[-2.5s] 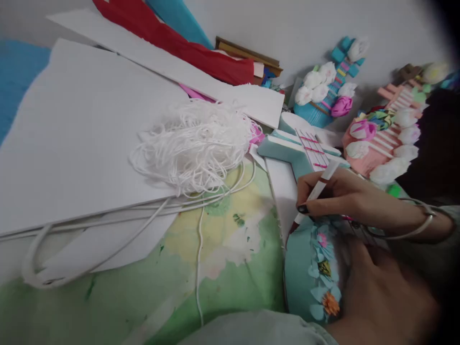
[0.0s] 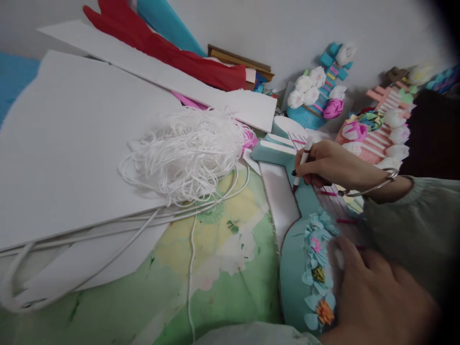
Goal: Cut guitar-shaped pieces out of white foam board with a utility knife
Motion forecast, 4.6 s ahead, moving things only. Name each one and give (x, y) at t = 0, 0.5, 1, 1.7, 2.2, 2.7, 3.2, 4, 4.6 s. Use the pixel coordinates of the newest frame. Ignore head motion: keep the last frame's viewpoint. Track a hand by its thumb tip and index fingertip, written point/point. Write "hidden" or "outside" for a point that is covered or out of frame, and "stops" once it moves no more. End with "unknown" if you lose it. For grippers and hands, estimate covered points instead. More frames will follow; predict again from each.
white and teal foam guitar with flower trim: (339, 228) (339, 228) (339, 228) (339, 228) (339, 228) (351, 263) hidden hidden outside
white marker with brown tip: (303, 161) (303, 159) (302, 148) hidden outside outside hidden hidden outside
right hand: (296, 175)/(303, 177) (296, 167)/(303, 172) (293, 159)/(296, 162) outside outside outside unknown

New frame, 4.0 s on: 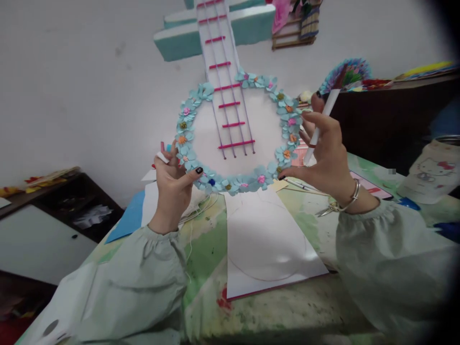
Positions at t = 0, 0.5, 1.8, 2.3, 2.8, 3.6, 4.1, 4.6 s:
white and teal foam guitar with flower trim: (230, 107) (215, 146) hidden (213, 133) stops
white marker with brown tip: (322, 120) (339, 181) hidden hidden (334, 189) (327, 193) (317, 198) (315, 201)
small white marker cap: (162, 157) hidden hidden hidden hidden (275, 194) (280, 198) (287, 201)
left hand: (203, 171)/(176, 157) (207, 170)/(202, 162) unknown
right hand: (278, 177)/(302, 116) (319, 185)/(329, 168) unknown

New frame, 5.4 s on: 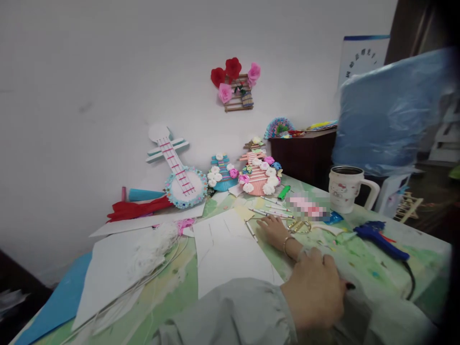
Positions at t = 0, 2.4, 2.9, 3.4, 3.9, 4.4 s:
green utility knife: (284, 193) (284, 193) (281, 203) (277, 217) (273, 235) (253, 221)
left hand: (352, 292)/(336, 276) (187, 264)/(183, 261) (188, 258)/(189, 264) (188, 260)/(189, 266) (194, 273)/(189, 275) (194, 273)/(191, 275)
right hand: (267, 230)/(258, 225) (255, 235)/(250, 230) unknown

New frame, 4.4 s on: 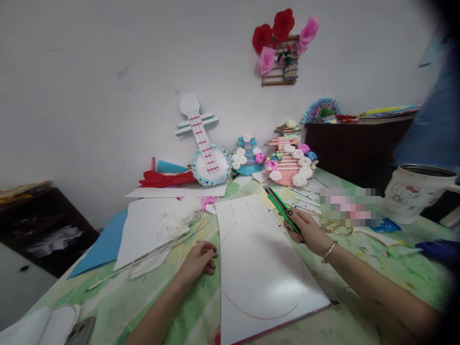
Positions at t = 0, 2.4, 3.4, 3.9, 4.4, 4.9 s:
white foam board with traced guitar outline: (259, 257) (259, 220) (245, 192) (246, 198) (246, 193) (244, 194)
green utility knife: (283, 211) (310, 207) (332, 157) (320, 105) (319, 114) (316, 115)
left hand: (219, 249)/(214, 249) (276, 280)/(258, 235) (229, 214)/(213, 199) (231, 218)/(216, 204) (234, 226)/(221, 216) (234, 227)/(220, 217)
right hand: (287, 211)/(287, 220) (292, 226)/(301, 218) (317, 176)/(313, 176) (324, 114)/(329, 145) (331, 137)/(313, 98) (331, 136)/(306, 100)

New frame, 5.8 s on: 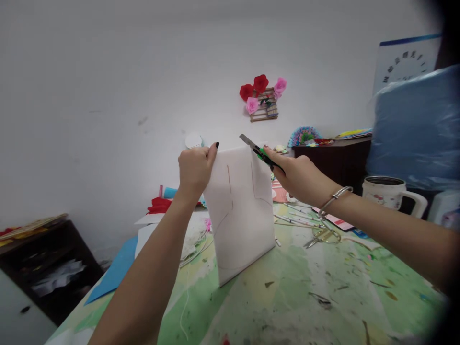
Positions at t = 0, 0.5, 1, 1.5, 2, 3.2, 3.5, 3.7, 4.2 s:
green utility knife: (264, 155) (262, 158) (262, 163) (262, 168) (262, 174) (262, 187) (263, 192) (263, 195) (264, 197)
right hand: (277, 168)/(265, 148) (276, 172)/(265, 153) (275, 177)/(265, 156) (275, 181)/(265, 160) (275, 188)/(265, 167) (276, 205)/(265, 183) (276, 209)/(266, 188) (276, 212)/(266, 190) (280, 218)/(267, 194)

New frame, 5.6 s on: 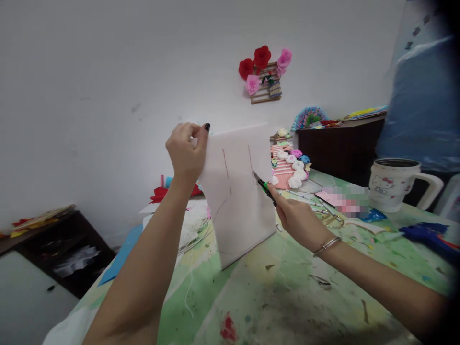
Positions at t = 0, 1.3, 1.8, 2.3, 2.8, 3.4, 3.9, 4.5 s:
white foam board with traced guitar outline: (239, 194) (237, 192) (237, 190) (237, 193) (226, 197) (250, 231) (258, 238) (261, 240)
green utility knife: (266, 189) (265, 191) (264, 189) (267, 193) (293, 203) (308, 213) (304, 223) (317, 219)
left hand: (206, 125)/(204, 136) (235, 217)/(229, 216) (234, 217)/(229, 215) (233, 215)/(228, 215) (223, 210)/(216, 206) (228, 223)/(225, 217) (234, 229)/(233, 219) (236, 231)/(235, 220)
right hand: (278, 207)/(269, 185) (275, 209)/(267, 187) (281, 209)/(268, 187) (278, 208)/(271, 183) (302, 220)/(297, 201) (311, 215)/(301, 220) (301, 231)/(300, 234) (325, 225)/(304, 233)

